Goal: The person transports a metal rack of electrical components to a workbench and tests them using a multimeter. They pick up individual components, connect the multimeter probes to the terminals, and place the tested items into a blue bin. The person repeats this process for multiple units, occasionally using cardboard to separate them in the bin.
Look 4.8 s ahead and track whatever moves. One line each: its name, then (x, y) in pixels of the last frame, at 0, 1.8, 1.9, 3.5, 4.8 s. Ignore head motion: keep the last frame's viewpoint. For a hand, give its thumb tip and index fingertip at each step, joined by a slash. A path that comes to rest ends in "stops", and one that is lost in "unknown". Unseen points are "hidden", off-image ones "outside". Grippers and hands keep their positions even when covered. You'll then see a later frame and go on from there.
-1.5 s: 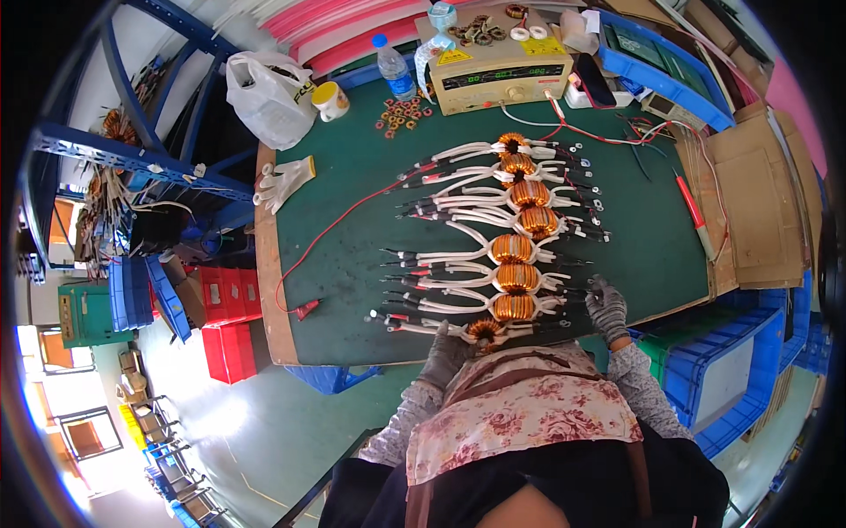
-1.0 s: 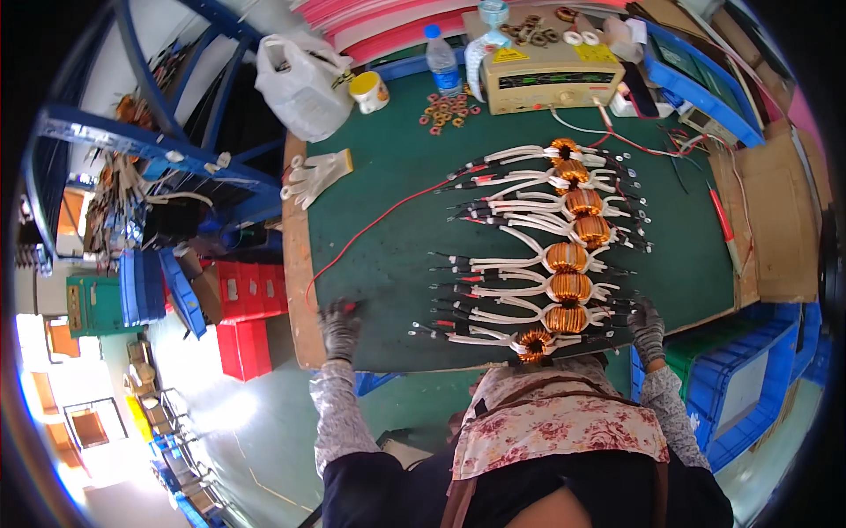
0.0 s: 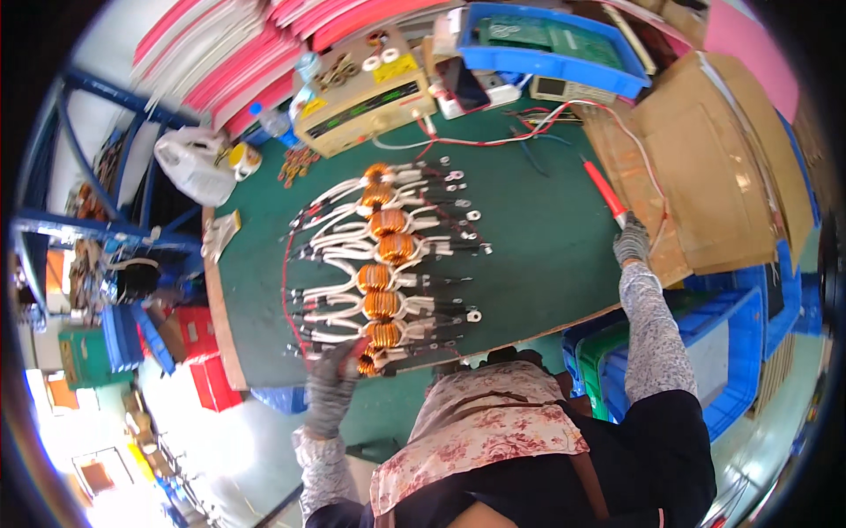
red alligator clip: (358, 347) (410, 374) (411, 371) (444, 354) (443, 323)
red and white test probe: (607, 193) (497, 371) (496, 371) (522, 354) (520, 354)
left hand: (353, 360)/(348, 346) (416, 372)/(412, 357) (416, 371)/(412, 356) (440, 359)/(443, 340) (438, 331)/(441, 310)
right hand: (620, 233)/(628, 213) (532, 390)/(530, 364) (532, 390)/(531, 368) (552, 385)/(552, 363) (549, 387)/(549, 364)

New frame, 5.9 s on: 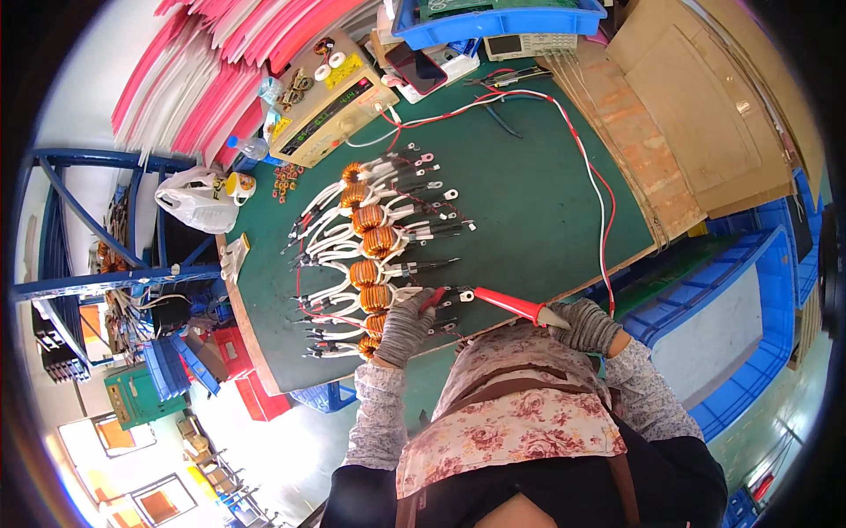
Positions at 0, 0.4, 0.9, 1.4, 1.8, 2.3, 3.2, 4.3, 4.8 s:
red alligator clip: (434, 298) (435, 293) (422, 286) (421, 274) (419, 277) (421, 276) (442, 244) (434, 242) (432, 240)
red and white test probe: (517, 306) (519, 299) (509, 294) (494, 283) (492, 288) (493, 289) (503, 257) (492, 251) (495, 237)
left hand: (431, 309)/(430, 291) (434, 302)/(432, 285) (421, 297)/(417, 277) (416, 282)/(415, 265) (416, 287)/(414, 269) (419, 284)/(415, 267) (435, 255)/(436, 235) (432, 249)/(435, 234) (431, 248)/(429, 231)
right hand: (553, 329)/(557, 316) (554, 321)/(559, 308) (546, 321)/(547, 303) (530, 314)/(529, 294) (528, 319)/(528, 300) (528, 319)/(528, 300) (529, 291)/(533, 281) (519, 289)/(525, 279) (525, 270)/(533, 263)

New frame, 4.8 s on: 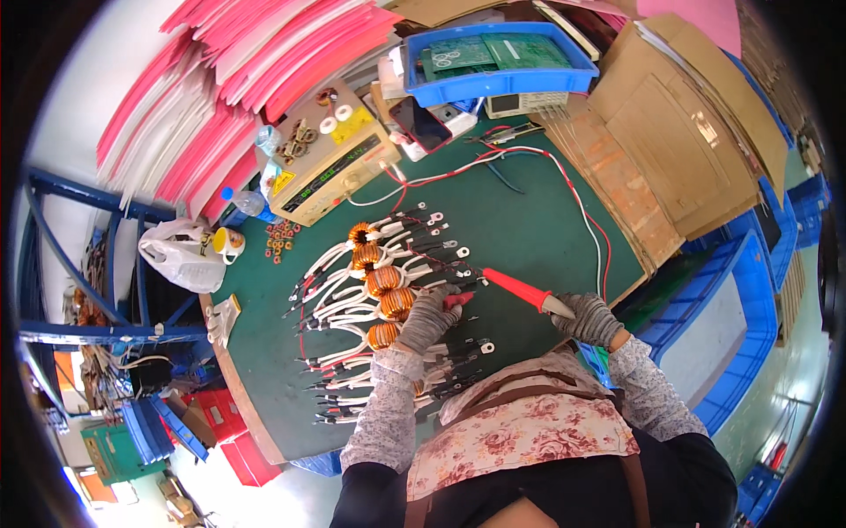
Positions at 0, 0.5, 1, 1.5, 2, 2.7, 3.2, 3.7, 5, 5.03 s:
red alligator clip: (459, 300) (447, 274) (452, 279) (450, 278) (438, 263) (430, 246) (432, 244) (431, 244) (411, 217) (410, 217)
red and white test probe: (525, 292) (512, 273) (516, 270) (514, 270) (516, 261) (508, 270) (509, 264) (510, 261) (484, 232) (483, 232)
left hand: (459, 308)/(454, 291) (445, 284)/(442, 267) (451, 289)/(445, 274) (452, 288)/(446, 271) (438, 275)/(432, 257) (430, 255)/(426, 239) (431, 257)/(428, 241) (431, 256)/(427, 239) (406, 226)/(404, 212) (406, 226)/(405, 212)
right hand: (556, 318)/(560, 311) (543, 296)/(546, 291) (548, 292)/(551, 286) (547, 293)/(550, 286) (547, 291)/(549, 282) (542, 297)/(542, 284) (543, 293)/(541, 275) (545, 290)/(543, 276) (516, 252)/(516, 243) (516, 252)/(516, 243)

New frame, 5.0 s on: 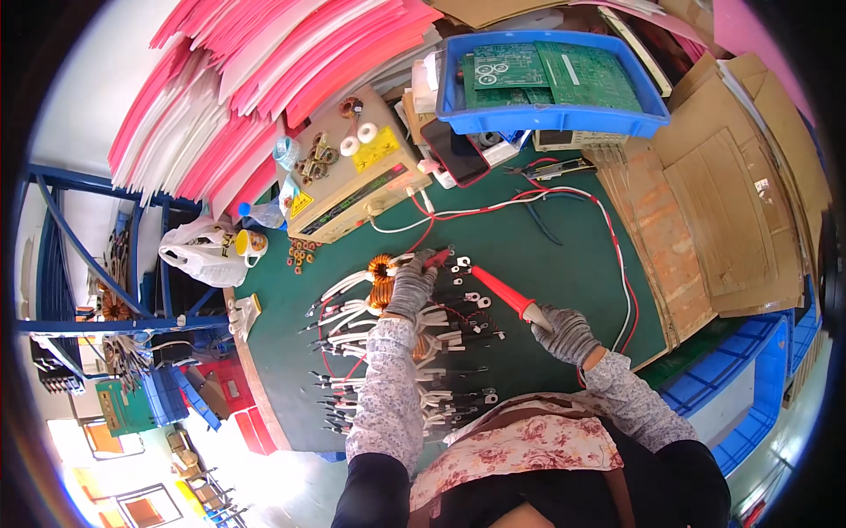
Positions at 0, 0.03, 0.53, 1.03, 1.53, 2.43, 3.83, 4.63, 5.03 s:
red alligator clip: (438, 259) (437, 258) (443, 258) (444, 264) (445, 270) (270, 364) (307, 384) stops
red and white test probe: (509, 296) (509, 295) (513, 292) (511, 293) (512, 302) (660, 286) hidden hidden (562, 311)
left hand: (431, 268)/(432, 252) (432, 268)/(432, 251) (437, 269)/(435, 251) (441, 272)/(438, 256) (443, 276)/(440, 261) (269, 373)/(267, 363) (301, 386)/(296, 376) (357, 429)/(339, 425) (369, 417)/(357, 421)
right hand: (536, 326)/(540, 312) (537, 326)/(541, 312) (540, 324)/(545, 310) (541, 325)/(547, 312) (538, 337)/(548, 326) (695, 333)/(697, 312) (444, 170)/(469, 126) (447, 170)/(474, 127) (481, 282)/(499, 252)

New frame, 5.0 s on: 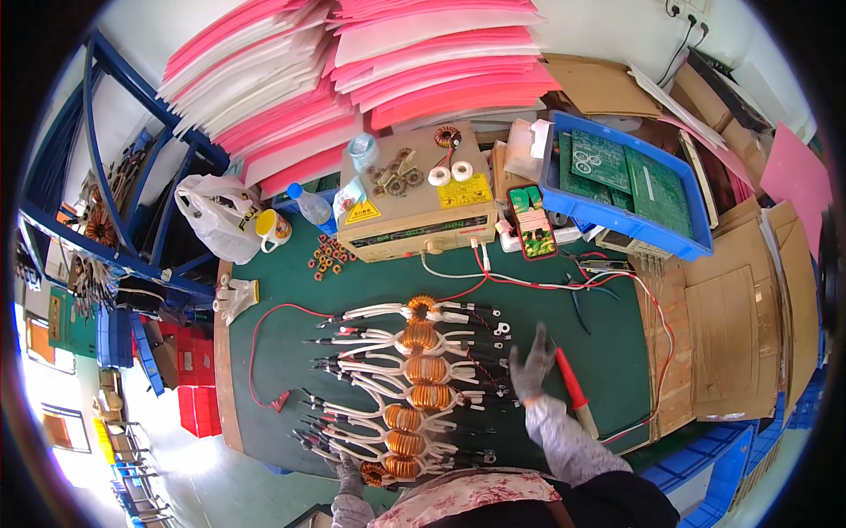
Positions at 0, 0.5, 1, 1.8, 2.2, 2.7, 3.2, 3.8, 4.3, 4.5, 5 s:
copper coil with white leads: (374, 473) (374, 473) (374, 473) (372, 472) (375, 476) (383, 495) (425, 508) outside (652, 508) (622, 504) (623, 504)
left hand: (343, 448)/(326, 448) (341, 445)/(328, 444) (338, 471)/(335, 452) (350, 484)/(353, 468) (353, 478)/(357, 462) (369, 509)/(374, 495) (378, 511)/(384, 499) outside outside outside (405, 486)/(401, 472)
right hand: (519, 347)/(545, 323) (520, 387)/(530, 364) (514, 425)/(511, 416) (404, 494)/(396, 476) (404, 500)/(399, 481) (410, 503)/(400, 486) (449, 524)/(461, 506) outside/(648, 525) (641, 527)/(664, 509) (623, 519)/(641, 497) (644, 506)/(663, 494)

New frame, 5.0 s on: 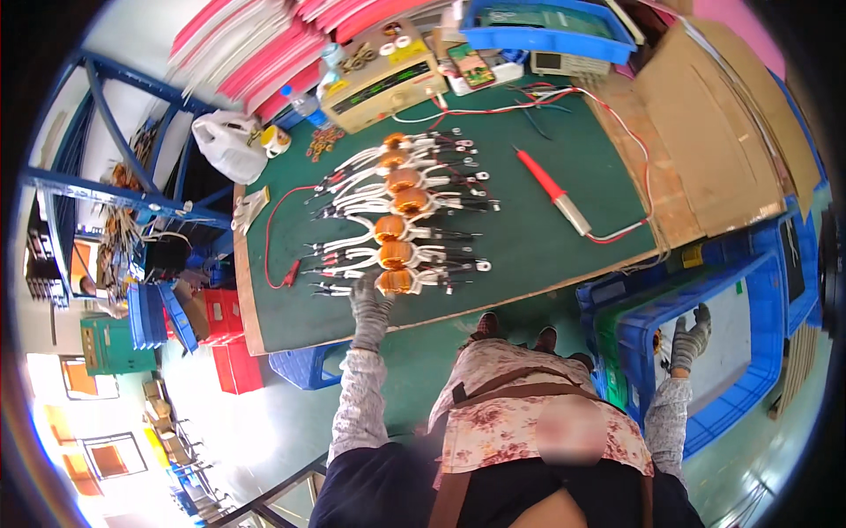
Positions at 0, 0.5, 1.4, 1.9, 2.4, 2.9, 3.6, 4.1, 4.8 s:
copper coil with white leads: (395, 281) (405, 316) (547, 232) (732, 289) (681, 317) (688, 319) stops
copper coil with white leads: (395, 255) (395, 255) (395, 255) (395, 255) (395, 255) (392, 264) (435, 278) (501, 262) (740, 270)
left hand: (397, 297)/(389, 277) (381, 323)/(379, 304) (520, 253)/(530, 216) (718, 337)/(719, 286) (636, 297)/(637, 287) (395, 279)/(381, 253) (407, 264)/(416, 246) (467, 232)/(481, 214) (750, 307)/(752, 269)
right hand: (675, 318)/(693, 300) (418, 310)/(407, 287) (554, 263)/(560, 245) (707, 313)/(705, 299) (684, 340)/(696, 313) (705, 315)/(720, 303) (470, 302)/(462, 263) (526, 295)/(521, 284) (743, 291)/(730, 265)

